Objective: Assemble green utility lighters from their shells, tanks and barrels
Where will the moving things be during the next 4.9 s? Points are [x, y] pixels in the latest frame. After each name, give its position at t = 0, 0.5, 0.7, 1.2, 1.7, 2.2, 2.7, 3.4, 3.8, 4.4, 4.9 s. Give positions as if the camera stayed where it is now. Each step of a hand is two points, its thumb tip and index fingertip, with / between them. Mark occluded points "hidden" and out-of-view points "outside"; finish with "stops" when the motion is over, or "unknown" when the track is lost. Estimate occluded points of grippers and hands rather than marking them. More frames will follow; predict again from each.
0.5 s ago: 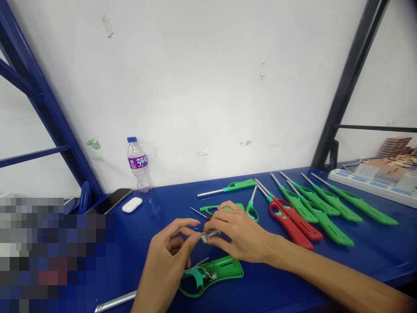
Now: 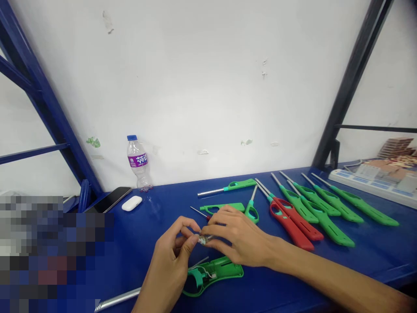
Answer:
clear lighter fuel tank: [207, 238] [209, 244] [210, 247] [212, 244] [214, 241] [216, 237] [218, 240] [217, 237] [214, 230] [212, 232] [212, 236]
left hand: [202, 230]/[199, 235] [202, 235]/[207, 240] [199, 237]/[211, 249] [195, 260]/[205, 270] [204, 253]/[211, 266] [201, 232]/[201, 233] [209, 237]/[207, 235] [206, 235]/[207, 239] [199, 230]/[201, 235] [203, 228]/[202, 233] [202, 233]/[206, 238]
right hand: [206, 243]/[202, 238] [209, 244]/[208, 245] [213, 244]/[208, 247] [212, 246]/[209, 260] [214, 248]/[207, 255] [213, 245]/[208, 241] [211, 247]/[212, 248] [213, 240]/[206, 242] [212, 234]/[205, 235] stops

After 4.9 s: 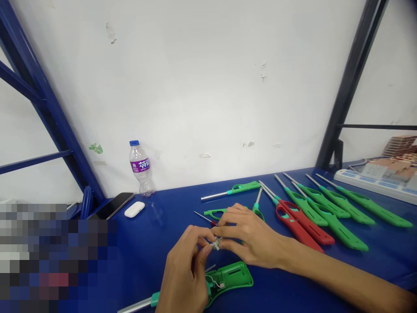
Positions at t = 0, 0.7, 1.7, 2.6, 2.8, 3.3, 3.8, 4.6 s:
clear lighter fuel tank: [218, 243] [212, 257] [219, 240] [221, 247] [221, 250] [219, 228] [219, 230] [225, 255]
left hand: [208, 240]/[213, 244] [241, 272]/[249, 299] [208, 234]/[205, 248] [207, 241]/[211, 269] [205, 251]/[210, 276] [203, 234]/[201, 230] [196, 259]/[208, 258] [203, 267]/[213, 273]
right hand: [217, 242]/[211, 240] [219, 260]/[210, 250] [214, 246]/[212, 241] [219, 243]/[209, 241] [221, 244]/[211, 239] [215, 232]/[216, 233] [214, 241]/[222, 239] [216, 245]/[227, 256]

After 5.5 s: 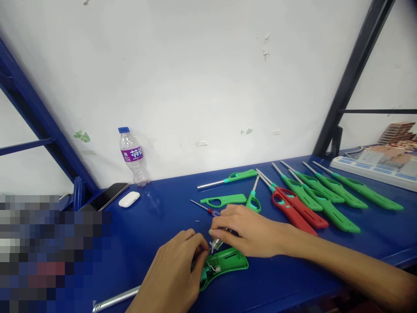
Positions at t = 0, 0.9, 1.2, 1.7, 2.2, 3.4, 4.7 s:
clear lighter fuel tank: [218, 243] [213, 237] [213, 238] [213, 238] [214, 235] [215, 235] [228, 239]
left hand: [201, 248]/[206, 259] [200, 240]/[205, 251] [199, 240]/[206, 251] [200, 239]/[204, 251] [201, 239]/[205, 248] [200, 239]/[205, 249] [192, 265]/[201, 258]
right hand: [211, 234]/[219, 242] [210, 234]/[216, 237] [210, 234]/[217, 238] [210, 233]/[217, 239] [213, 227]/[219, 235] [213, 229]/[220, 237] [220, 256]/[224, 248]

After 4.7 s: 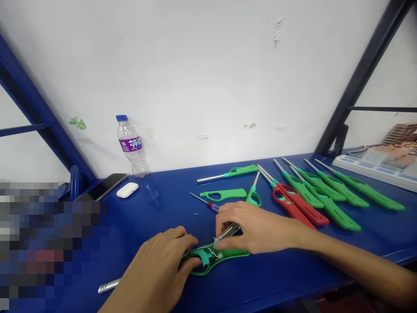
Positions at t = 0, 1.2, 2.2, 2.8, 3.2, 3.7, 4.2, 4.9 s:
clear lighter fuel tank: [227, 232] [218, 236] [220, 240] stops
green lighter body with metal barrel: [208, 256] [204, 248] [205, 249] [205, 250] [205, 246] [199, 243] [200, 245] [198, 246]
left hand: [190, 256]/[199, 250] [182, 242]/[194, 252] [194, 258]/[197, 255] [194, 258]/[200, 255] [195, 254]/[201, 252] [195, 250]/[201, 247] [195, 246]/[201, 249] [170, 236]/[184, 234]
right hand: [219, 249]/[224, 242] [218, 240]/[209, 240] [217, 248]/[208, 243] [219, 248]/[211, 244] [217, 245]/[210, 240] [223, 195]/[217, 193] [226, 199]/[221, 195] [228, 193]/[220, 185]

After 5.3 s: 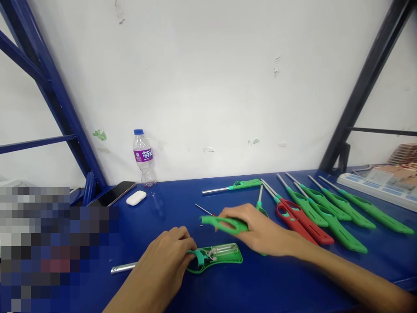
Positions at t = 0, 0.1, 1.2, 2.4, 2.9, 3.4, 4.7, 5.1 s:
green lighter shell half: [232, 225] [232, 239] [226, 256] [226, 257] [230, 258] [227, 256] [227, 262] [230, 249]
left hand: [188, 251]/[196, 258] [186, 251]/[194, 258] [170, 256]/[190, 257] [174, 265]/[191, 263] [181, 256]/[192, 261] [179, 256]/[193, 258] [184, 246]/[191, 257] [180, 247]/[192, 255]
right hand: [224, 228]/[224, 235] [222, 244]/[221, 248] [225, 271]/[206, 251] [230, 264]/[203, 253] [235, 260]/[208, 266] [233, 258]/[204, 257] [240, 262]/[202, 249] [218, 256]/[205, 245]

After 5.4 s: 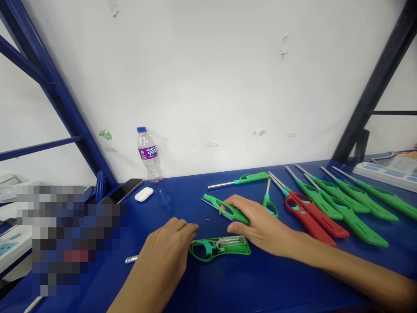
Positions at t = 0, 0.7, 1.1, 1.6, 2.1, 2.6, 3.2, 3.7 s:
green lighter shell half: [231, 212] [228, 240] [229, 244] [227, 222] [225, 239] [223, 249] stops
left hand: [188, 231]/[198, 229] [176, 244]/[184, 249] [177, 241]/[184, 251] [178, 243]/[186, 252] [182, 246]/[191, 232] [186, 246]/[194, 251] [185, 244]/[192, 252] [184, 245]/[192, 256]
right hand: [221, 222]/[221, 215] [221, 264]/[218, 237] [224, 254]/[220, 242] [222, 234]/[211, 213] [220, 252]/[215, 237] [219, 263]/[212, 245] [217, 262]/[209, 240] [218, 265]/[208, 240]

